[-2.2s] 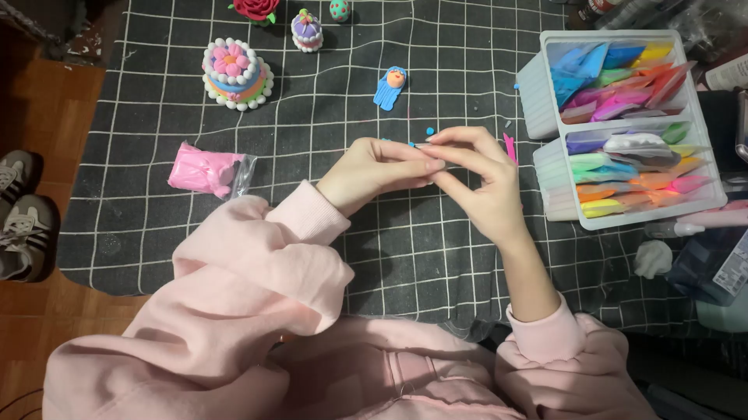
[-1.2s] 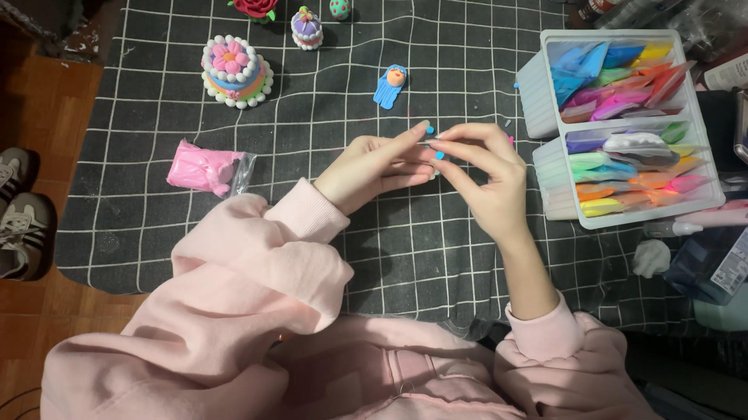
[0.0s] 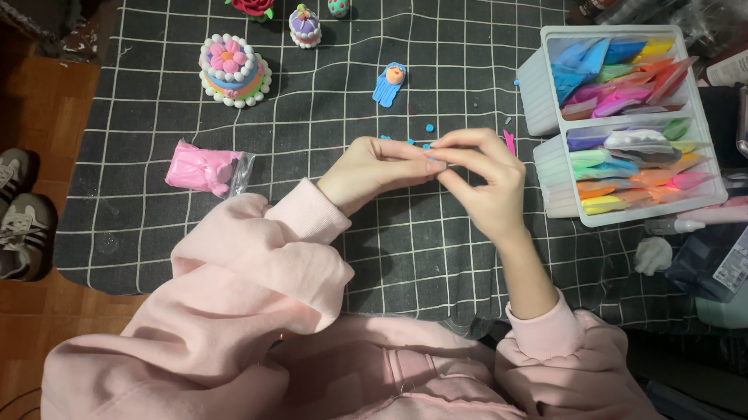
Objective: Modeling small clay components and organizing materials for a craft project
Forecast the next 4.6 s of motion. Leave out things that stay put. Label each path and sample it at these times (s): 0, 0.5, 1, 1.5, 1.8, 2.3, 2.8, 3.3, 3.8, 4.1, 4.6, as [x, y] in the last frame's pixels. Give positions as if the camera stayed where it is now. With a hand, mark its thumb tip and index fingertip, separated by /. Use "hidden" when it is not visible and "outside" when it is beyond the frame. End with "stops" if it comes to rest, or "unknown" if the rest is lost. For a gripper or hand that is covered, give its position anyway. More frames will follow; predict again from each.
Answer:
small blue clay disc: [431, 160] [437, 156] [432, 157] [432, 157] [432, 157] [445, 144] [441, 150] stops
small blue clay disc: [385, 138] [385, 138] [385, 138] [385, 138] [385, 137] [386, 136] [391, 134] [436, 158] [435, 161] [438, 155] [466, 147]
left hand: [441, 170]/[441, 161] [433, 133]/[440, 153] [438, 164]/[440, 161] [439, 168]/[439, 160] [439, 167]/[436, 155] [398, 143]/[400, 117] [389, 140]/[388, 130] [432, 149]/[429, 144] [437, 151]/[435, 179] [435, 145]/[437, 172] [432, 158]/[432, 148]
right hand: [434, 161]/[430, 153] [434, 160]/[430, 144] [436, 156]/[433, 147] [434, 156]/[431, 152] [438, 156]/[433, 149] [441, 150]/[443, 138] [473, 125]/[461, 119] [433, 161]/[435, 151] [438, 157]/[438, 159] [443, 152]/[439, 152] [455, 146]/[458, 136]

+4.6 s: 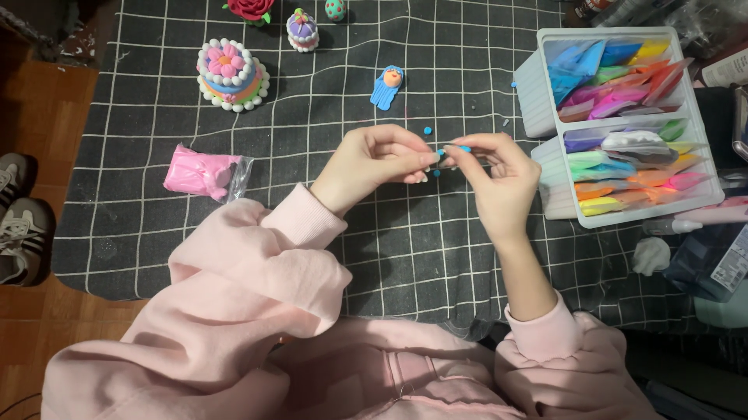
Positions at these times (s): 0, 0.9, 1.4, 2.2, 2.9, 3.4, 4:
small blue clay disc: [464, 149] [434, 154] [444, 150] [461, 142] hidden hidden hidden
small blue clay piece: [441, 153] hidden hidden hidden [395, 132] hidden hidden
left hand: [429, 161]/[430, 150] [430, 151]/[438, 151] [431, 154]/[438, 158] [431, 145]/[435, 135] [420, 139]/[412, 138] [397, 140]/[387, 141] [430, 172]/[433, 158]
right hand: [452, 148]/[456, 138] [438, 149]/[426, 146] [431, 152]/[427, 149] [469, 135]/[459, 126] [467, 138]/[455, 143] [469, 132]/[457, 123] [426, 162]/[419, 158]

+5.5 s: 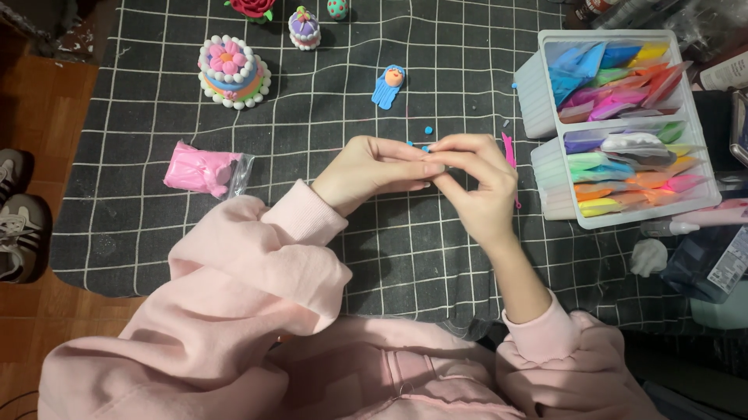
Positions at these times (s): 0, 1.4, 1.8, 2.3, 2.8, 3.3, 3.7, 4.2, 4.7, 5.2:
left hand: [438, 171]/[439, 161] [436, 150]/[442, 161] [437, 170]/[438, 161] [440, 169]/[440, 163] [440, 166]/[441, 158] [438, 172]/[439, 162] [434, 133]/[442, 155] [441, 146]/[446, 160] [439, 175]/[441, 163] [436, 172]/[437, 167]
right hand: [427, 162]/[426, 159] [435, 163]/[431, 149] [429, 165]/[428, 157] [432, 164]/[429, 156] [432, 160]/[430, 153] [433, 161]/[430, 156] [437, 159]/[440, 147] [431, 164]/[440, 152] [429, 164]/[429, 161] [430, 170]/[422, 153]

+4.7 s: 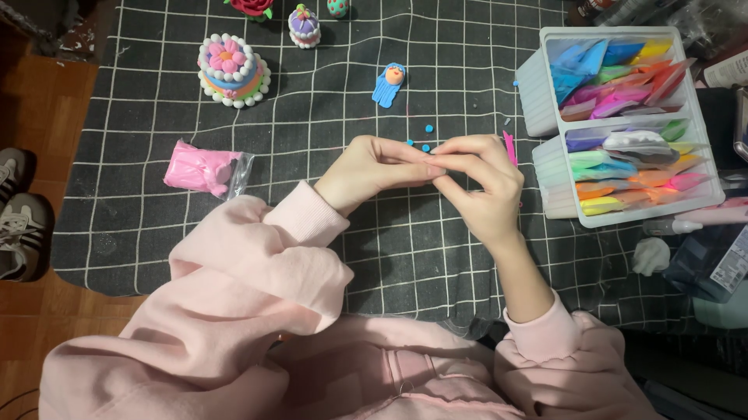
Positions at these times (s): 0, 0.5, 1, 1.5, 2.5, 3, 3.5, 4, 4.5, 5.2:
small blue clay disc: hidden hidden hidden [439, 156] [436, 155] [435, 155] [440, 156] [445, 157] [450, 158] [436, 187]
left hand: [439, 173]/[442, 161] [436, 170]/[437, 165] [439, 170]/[439, 160] [429, 122]/[440, 153] [439, 170]/[440, 162] [433, 137]/[440, 151] [439, 165]/[438, 158] [438, 169]/[438, 159] [436, 153]/[437, 144] [371, 154]/[374, 140]
right hand: [429, 162]/[429, 159] [430, 168]/[422, 151] [431, 159]/[428, 157] [432, 159]/[436, 147] [434, 158]/[430, 155] [432, 158]/[434, 144] [433, 157]/[432, 147] [433, 162]/[430, 155] [447, 159]/[449, 149] [434, 198]/[433, 182]

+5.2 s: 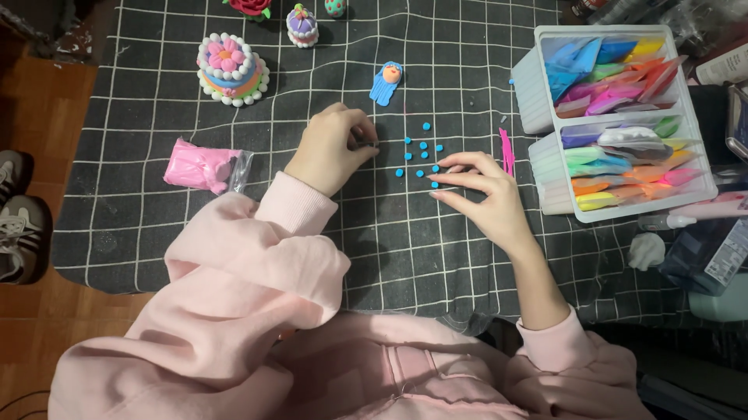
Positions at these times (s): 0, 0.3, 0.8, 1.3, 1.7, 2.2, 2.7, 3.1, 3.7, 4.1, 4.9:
left hand: [370, 152]/[372, 138] [369, 150]/[371, 138] [371, 142]/[373, 133] [417, 139]/[414, 120] [424, 142]/[424, 139] [429, 154]/[430, 145] [427, 153]/[429, 144] [426, 149]/[430, 142] [426, 152]/[429, 144] [427, 152]/[429, 144] [432, 155]/[434, 143]
right hand: [433, 195]/[431, 179] [438, 192]/[433, 178] [463, 168]/[450, 174] [410, 147]/[410, 125] [418, 147]/[419, 139] [419, 146]/[419, 145] [420, 143]/[418, 140] [422, 144]/[420, 138] [420, 144]/[419, 143] [420, 142]/[421, 141] [428, 143]/[428, 140]

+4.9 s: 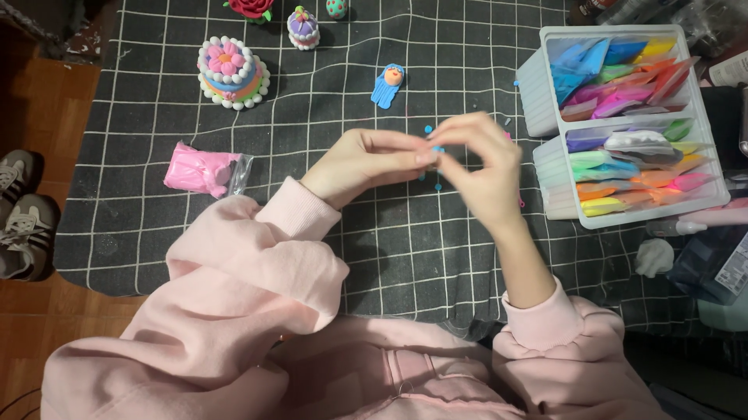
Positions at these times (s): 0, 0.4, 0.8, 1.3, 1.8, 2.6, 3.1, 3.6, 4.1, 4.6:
small blue clay piece: [437, 149] [438, 146] [439, 144] [440, 140] [418, 139] hidden hidden hidden hidden [430, 147]
left hand: [431, 161]/[434, 148] [409, 114]/[420, 122] [411, 115]/[422, 128] [430, 142]/[437, 150] [422, 150]/[423, 133] [428, 150]/[435, 146] [429, 150]/[437, 151] [429, 158]/[433, 148] [430, 157]/[432, 149] [425, 140]/[434, 145]
right hand: [427, 148]/[428, 145] [466, 118]/[449, 113] [466, 117]/[453, 101] [430, 145]/[433, 113] [411, 160]/[422, 112] [426, 150]/[421, 142] [422, 149]/[421, 139] [423, 150]/[419, 145] [423, 153]/[418, 148] [428, 149]/[419, 134]

